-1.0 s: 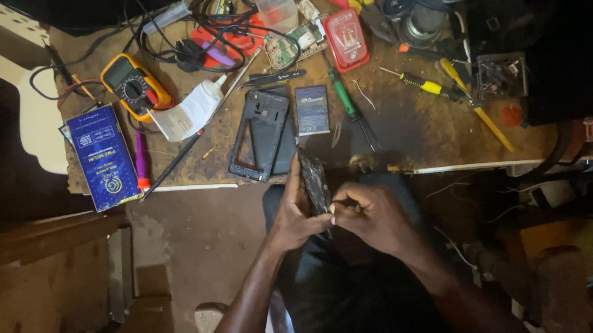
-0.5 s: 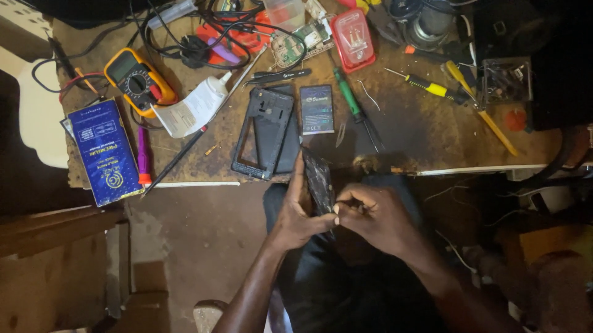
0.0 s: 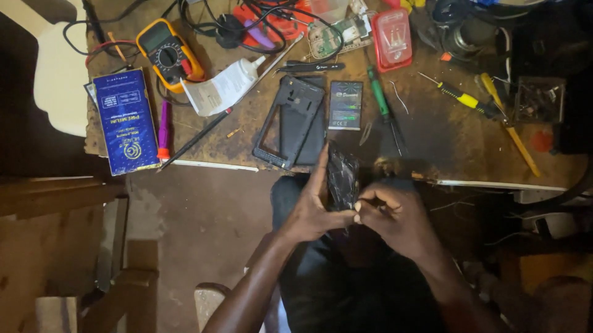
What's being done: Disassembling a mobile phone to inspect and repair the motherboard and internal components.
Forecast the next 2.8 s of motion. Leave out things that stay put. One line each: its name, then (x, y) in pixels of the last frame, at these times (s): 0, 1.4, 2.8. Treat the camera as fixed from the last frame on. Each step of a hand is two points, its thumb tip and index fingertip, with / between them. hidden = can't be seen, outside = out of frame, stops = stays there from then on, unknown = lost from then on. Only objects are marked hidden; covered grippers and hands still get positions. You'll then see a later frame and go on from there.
partly disassembled black phone: (342, 183) (343, 207) (346, 293)
left hand: (351, 217)/(321, 144) (333, 236)/(364, 167) (343, 268)/(349, 286)
right hand: (355, 205)/(360, 206) (359, 236)/(357, 199) outside

